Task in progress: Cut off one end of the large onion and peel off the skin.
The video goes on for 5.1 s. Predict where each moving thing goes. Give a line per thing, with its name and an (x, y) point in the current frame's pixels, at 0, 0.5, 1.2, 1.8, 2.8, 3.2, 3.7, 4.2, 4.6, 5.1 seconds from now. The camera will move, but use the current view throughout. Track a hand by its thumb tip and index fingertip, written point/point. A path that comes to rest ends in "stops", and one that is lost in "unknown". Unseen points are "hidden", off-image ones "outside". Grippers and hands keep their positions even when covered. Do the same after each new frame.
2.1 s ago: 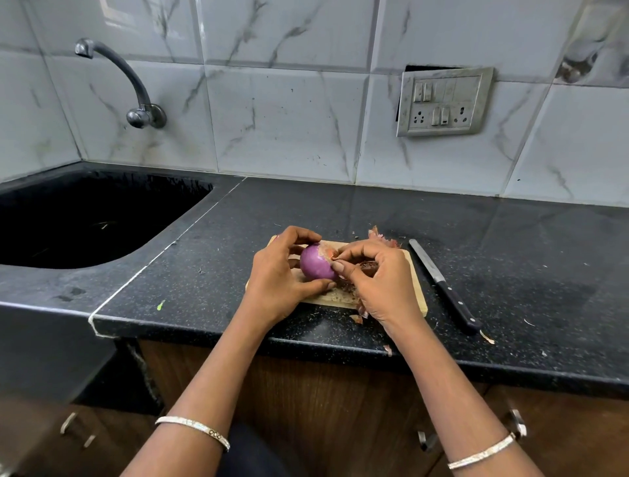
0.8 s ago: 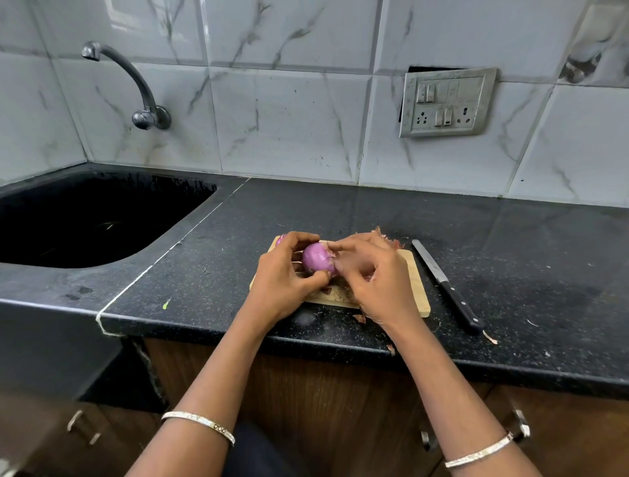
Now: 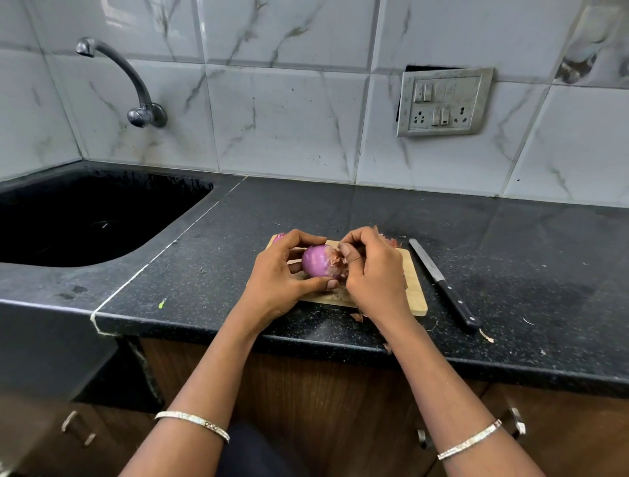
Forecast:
left hand: (336, 283)/(322, 246) (330, 276)/(313, 241) (338, 286)/(307, 246) (339, 283)/(315, 244) (340, 290)/(306, 249) stops
right hand: (346, 247)/(343, 249) (347, 250)/(341, 246) (331, 255)/(332, 243) (334, 265)/(335, 240) (343, 271)/(335, 243) (340, 267)/(337, 243) (337, 263)/(338, 245) stops

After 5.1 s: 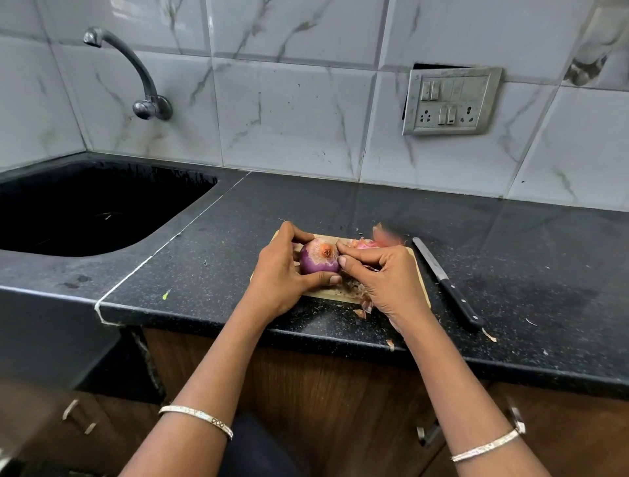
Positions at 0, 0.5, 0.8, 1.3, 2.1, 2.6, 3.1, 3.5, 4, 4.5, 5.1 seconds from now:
left hand: (340, 278)/(309, 241) (335, 267)/(319, 233) (332, 265)/(322, 229) (327, 264)/(323, 231) (349, 276)/(331, 238) (330, 261)/(327, 237) (332, 260)/(321, 236) (338, 274)/(316, 242) (336, 273)/(311, 242) stops
right hand: (344, 260)/(344, 245) (339, 256)/(336, 248) (344, 256)/(341, 252) (343, 257)/(342, 256) (351, 253)/(347, 254) (355, 250)/(352, 252) (341, 242)/(341, 239) (343, 259)/(344, 241) (339, 258)/(342, 241) (350, 254)/(345, 240) (340, 256)/(342, 256)

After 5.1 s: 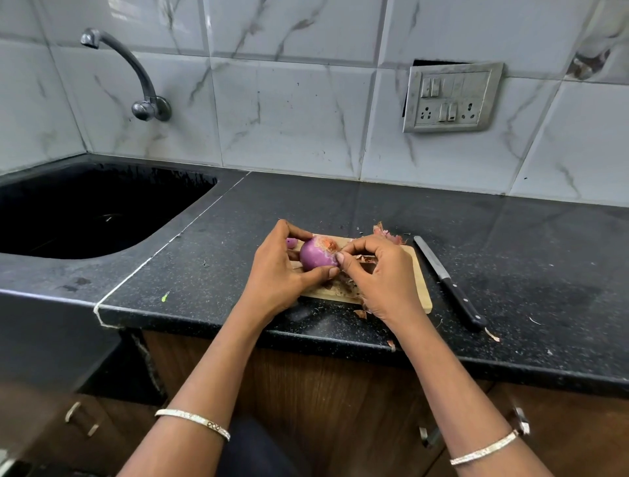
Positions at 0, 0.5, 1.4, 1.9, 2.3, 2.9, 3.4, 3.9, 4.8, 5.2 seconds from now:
left hand: (338, 272)/(308, 239) (341, 278)/(316, 235) (334, 280)/(316, 239) (333, 275)/(314, 235) (334, 279)/(316, 238) (336, 275)/(314, 234) (339, 277)/(320, 237) (329, 273)/(323, 231) (336, 282)/(331, 235) (337, 276)/(318, 236)
right hand: (341, 255)/(342, 256) (350, 253)/(350, 250) (343, 257)/(342, 260) (337, 255)/(335, 251) (340, 255)/(346, 255) (347, 247)/(341, 241) (353, 240)/(351, 244) (370, 246)/(359, 236) (345, 252)/(340, 242) (337, 256)/(335, 247)

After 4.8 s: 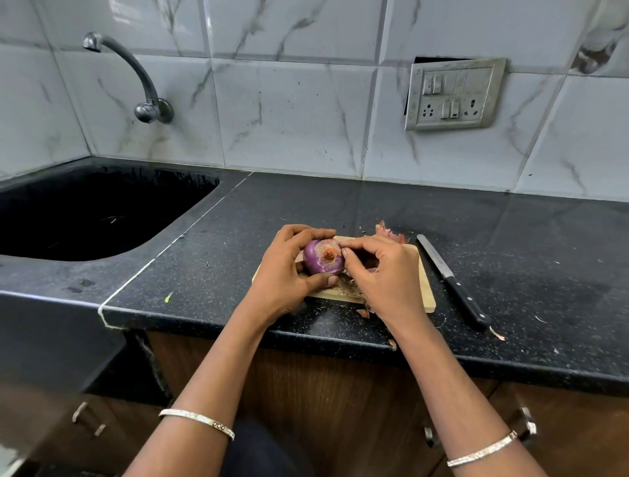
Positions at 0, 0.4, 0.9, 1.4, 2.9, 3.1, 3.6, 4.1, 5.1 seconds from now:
left hand: (338, 281)/(333, 234) (339, 275)/(320, 236) (338, 274)/(320, 236) (337, 277)/(321, 236) (328, 277)/(331, 231) (327, 278)/(331, 233) (326, 274)/(328, 229) (327, 277)/(330, 232) (322, 276)/(327, 232)
right hand: (346, 251)/(341, 241) (339, 255)/(337, 247) (348, 253)/(344, 246) (345, 256)/(347, 254) (344, 255)/(345, 254) (346, 254)/(350, 254) (341, 253)/(338, 245) (342, 253)/(345, 257) (339, 252)/(337, 244)

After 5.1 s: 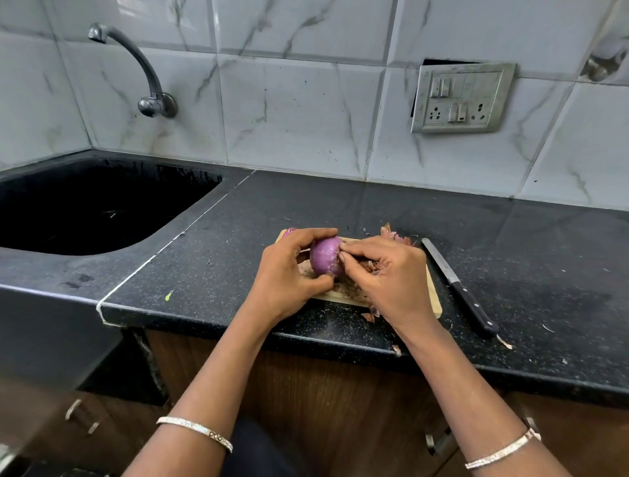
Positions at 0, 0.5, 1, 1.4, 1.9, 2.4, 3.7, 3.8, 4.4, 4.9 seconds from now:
pale piece of onion skin: hidden hidden hidden hidden hidden hidden hidden hidden (341, 250) (353, 246)
left hand: (327, 278)/(333, 233) (328, 279)/(334, 232) (330, 281)/(335, 234) (331, 277)/(327, 238) (339, 285)/(320, 243) (339, 286)/(314, 247) (340, 284)/(319, 241) (340, 284)/(321, 240) (340, 286)/(326, 232) (337, 274)/(329, 241)
right hand: (345, 254)/(343, 246) (349, 247)/(353, 248) (357, 246)/(360, 247) (358, 249)/(361, 247) (347, 252)/(344, 248) (342, 253)/(342, 243) (342, 251)/(340, 246) (343, 249)/(344, 246) (350, 244)/(354, 244) (365, 241)/(367, 242)

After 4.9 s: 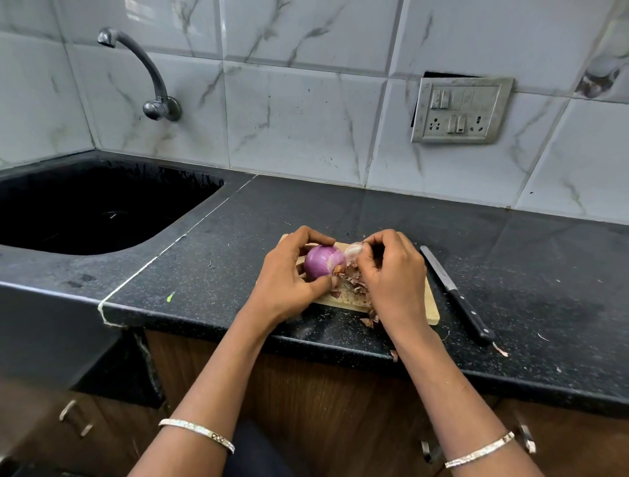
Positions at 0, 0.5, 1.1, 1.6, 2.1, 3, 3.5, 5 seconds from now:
pale piece of onion skin: (354, 252) (363, 253) (337, 318) stops
left hand: (338, 279)/(331, 246) (335, 271)/(324, 234) (331, 281)/(330, 243) (331, 280)/(333, 242) (331, 280)/(337, 241) (332, 283)/(339, 242) (333, 283)/(337, 244) (332, 280)/(333, 241)
right hand: (366, 247)/(367, 248) (373, 247)/(377, 254) (341, 251)/(340, 252) (362, 251)/(346, 246) (357, 247)/(350, 251) (361, 241)/(363, 241) (379, 241)/(380, 242) (347, 260)/(345, 247)

